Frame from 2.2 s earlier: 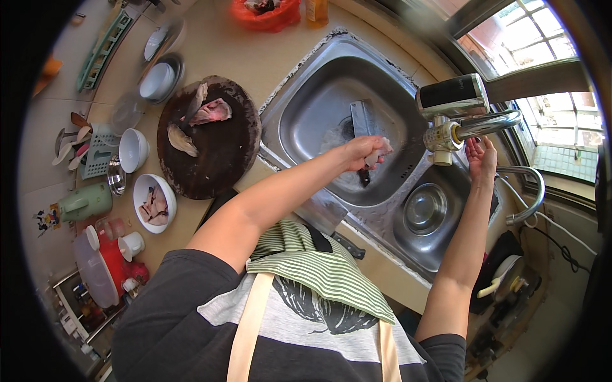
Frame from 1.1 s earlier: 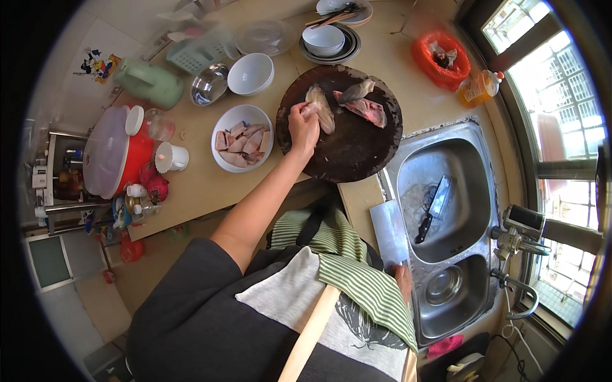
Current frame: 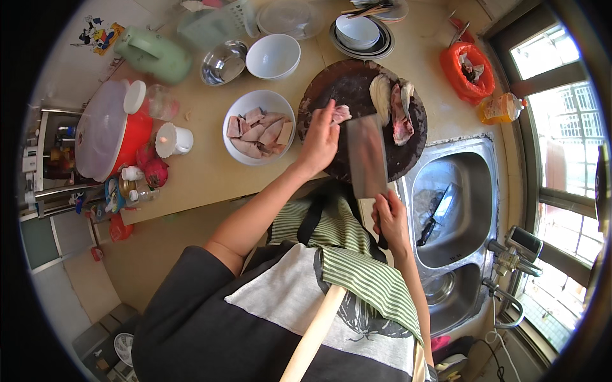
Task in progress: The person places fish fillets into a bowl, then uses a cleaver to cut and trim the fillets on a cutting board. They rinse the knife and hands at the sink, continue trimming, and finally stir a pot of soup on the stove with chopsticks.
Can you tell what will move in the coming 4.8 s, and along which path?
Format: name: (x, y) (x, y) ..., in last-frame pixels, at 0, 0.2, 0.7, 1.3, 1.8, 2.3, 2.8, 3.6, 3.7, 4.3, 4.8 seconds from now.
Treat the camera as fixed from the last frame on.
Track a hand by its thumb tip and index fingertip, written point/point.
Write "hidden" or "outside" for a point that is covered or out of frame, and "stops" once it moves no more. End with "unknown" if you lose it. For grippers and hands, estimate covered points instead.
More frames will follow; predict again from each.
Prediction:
steel cleaver with black handle: (368, 164) (428, 199) (398, 161) (361, 122) (352, 114) (373, 97) (371, 145) (380, 148) (386, 140) (375, 150) (393, 174)
small fish piece with dark skin: (339, 114) (357, 135) (353, 135) (343, 137) (343, 137) (353, 135) (345, 135) (359, 134) (359, 134) (354, 136) (344, 138)
left hand: (336, 126)/(333, 100) (350, 149)/(353, 120) (343, 148)/(339, 137) (345, 147)/(337, 135) (345, 148)/(339, 142) (346, 142)/(340, 137) (340, 139)/(339, 130) (363, 142)/(357, 127) (362, 143)/(356, 126) (354, 146)/(353, 130) (339, 143)/(350, 127)
right hand: (379, 197)/(377, 203) (423, 230)/(419, 232) (403, 205)/(406, 205) (375, 166)/(379, 166) (366, 152)/(370, 150) (378, 152)/(384, 155) (382, 184)/(385, 183) (389, 187)/(394, 184) (389, 181)/(394, 180) (388, 194)/(393, 191) (395, 213)/(401, 216)

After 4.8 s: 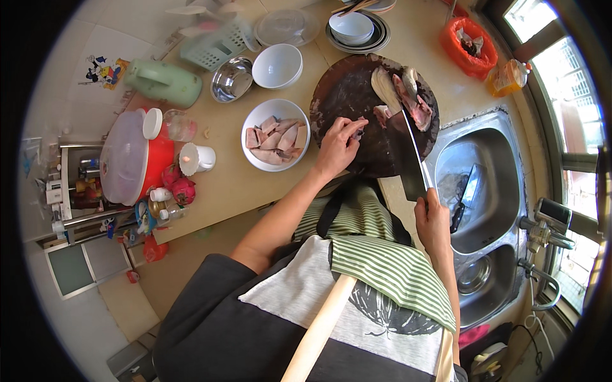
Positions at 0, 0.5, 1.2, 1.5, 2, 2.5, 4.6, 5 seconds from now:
steel cleaver with black handle: (410, 160) (418, 177) (428, 243) (429, 248) stops
small fish piece with dark skin: (359, 133) (353, 138) (441, 170) (475, 208) (486, 215) (497, 222) (383, 116) (469, 184)
small pink fish chunk: (382, 116) (382, 116) (382, 116) (382, 116) (382, 116) (382, 116) (386, 120) (472, 193)
left hand: (354, 138)/(362, 122) (352, 138)/(357, 131) (429, 172)/(440, 161) (466, 203)/(472, 198) (488, 198)/(483, 208) (495, 215)/(495, 215) (387, 119)/(370, 109) (469, 190)/(467, 180)
right hand: (419, 200)/(425, 203) (424, 216)/(429, 219) (429, 275)/(435, 265) (425, 280)/(433, 268) (508, 254)/(522, 251) (499, 228)/(504, 223) (487, 216)/(483, 211) (501, 214)/(496, 205)

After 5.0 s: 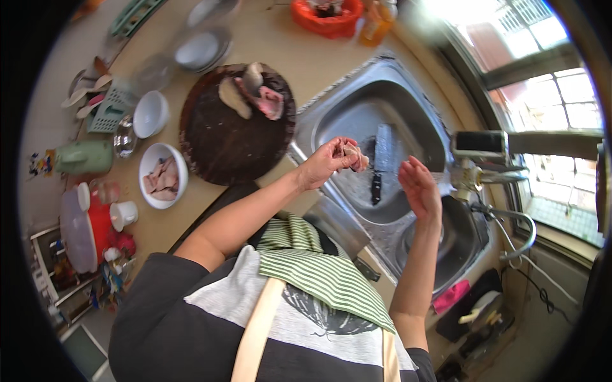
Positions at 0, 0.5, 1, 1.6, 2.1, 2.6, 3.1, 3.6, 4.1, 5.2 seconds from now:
steel cleaver with black handle: (342, 229) (342, 229) (342, 229) (342, 229) (342, 229) (342, 229) (342, 229) (342, 229) (342, 231) (374, 151)
small fish piece with dark skin: (346, 153) (407, 174) (399, 171) (368, 174) (369, 168) (353, 150) (161, 163) (163, 169) stops
small pink fish chunk: (358, 160) (410, 180) (401, 178) (373, 166) (367, 163) (250, 160) (167, 162) (161, 166) stops
left hand: (356, 158)/(355, 147) (409, 179)/(407, 170) (396, 176)/(398, 172) (364, 170)/(381, 161) (374, 177)/(383, 165) (357, 157)/(360, 152) (169, 162)/(162, 149) (208, 137)/(222, 134) (327, 189)/(329, 181) (258, 154)/(259, 148)
right hand: (420, 168)/(411, 159) (460, 189)/(459, 186) (481, 181)/(476, 175) (377, 174)/(374, 168) (376, 177)/(376, 174) (407, 174)/(404, 170) (399, 186)/(396, 182) (391, 198)/(384, 187) (359, 262)/(365, 249) (374, 180)/(375, 172)

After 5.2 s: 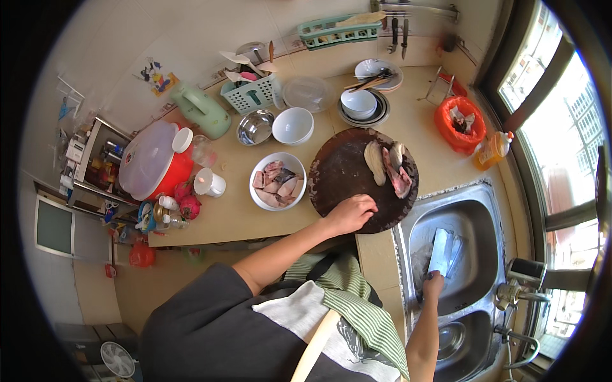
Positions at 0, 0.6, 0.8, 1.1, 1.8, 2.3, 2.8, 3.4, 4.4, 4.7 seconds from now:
left hand: (371, 215)/(374, 211) (433, 258)/(414, 268) (416, 270)/(427, 267) (417, 290)/(427, 287) (424, 293)/(431, 290) outside outside (445, 375)/(452, 373) outside outside
right hand: (430, 279)/(434, 273) (429, 286)/(433, 286) (409, 286)/(428, 283) (364, 270)/(380, 258) (379, 367)/(392, 366) outside outside outside outside outside

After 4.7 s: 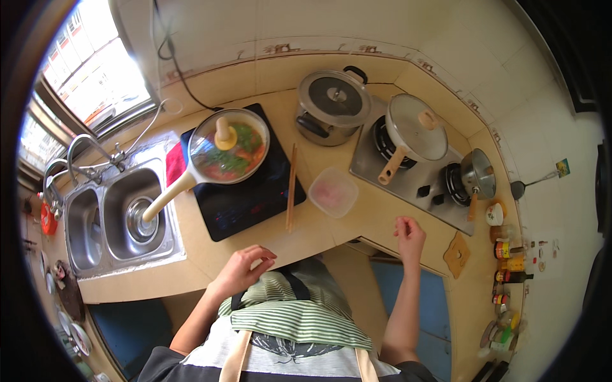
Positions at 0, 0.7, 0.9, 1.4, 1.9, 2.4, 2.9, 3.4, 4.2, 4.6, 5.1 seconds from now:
steel saucepan with wooden handle: (477, 175) (477, 175) (477, 175) (477, 175) (477, 175) (477, 175) (477, 175) (481, 177) (496, 185) (498, 193) (492, 182)
small glass lid with wooden knob: (481, 173) (481, 173) (481, 173) (481, 173) (481, 173) (481, 173) (502, 183) (465, 240) (479, 241) (474, 234) (474, 234)
left hand: (272, 263)/(273, 258) (342, 243)/(340, 238) (341, 246)/(338, 243) (336, 252)/(333, 248) (368, 253)/(367, 248) (415, 249)/(410, 243) (451, 206)/(443, 206) (469, 208)/(461, 211) (470, 240)/(462, 239) (469, 232)/(466, 230) (475, 218)/(472, 218)
right hand: (399, 219)/(397, 221) (437, 129)/(438, 124) (429, 109)/(429, 103) (474, 148)/(476, 144) (507, 225)/(505, 225) (491, 182)/(491, 182) (506, 182)/(505, 186) (470, 238)/(471, 242) (471, 232)/(471, 230) (471, 213)/(460, 213) (472, 202)/(465, 204)

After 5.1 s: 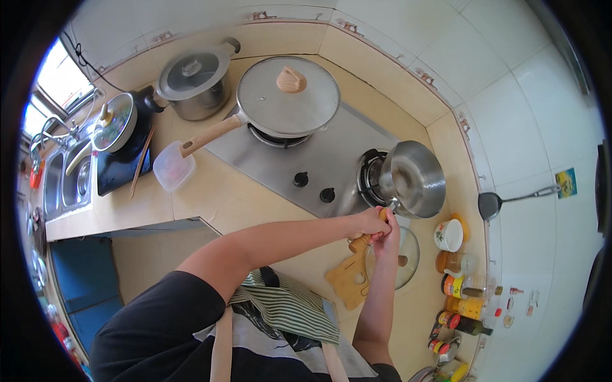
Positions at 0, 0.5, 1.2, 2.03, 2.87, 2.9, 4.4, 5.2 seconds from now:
pink dishcloth: (96, 143) (96, 143) (96, 143) (110, 132) (59, 198) (57, 200) (95, 196) (89, 201)
left hand: (388, 233)/(382, 232) (381, 233)/(376, 228) (125, 269)/(121, 265) (98, 280)/(99, 278) (53, 229)/(57, 224) (50, 228)/(54, 221) (109, 215)/(110, 201) (116, 110)/(116, 102)
right hand: (390, 210)/(379, 209) (400, 207)/(386, 204) (170, 179)/(177, 171) (112, 144)/(112, 132) (64, 205)/(65, 202) (62, 206)/(63, 205) (138, 216)/(141, 212) (136, 174)/(136, 167)

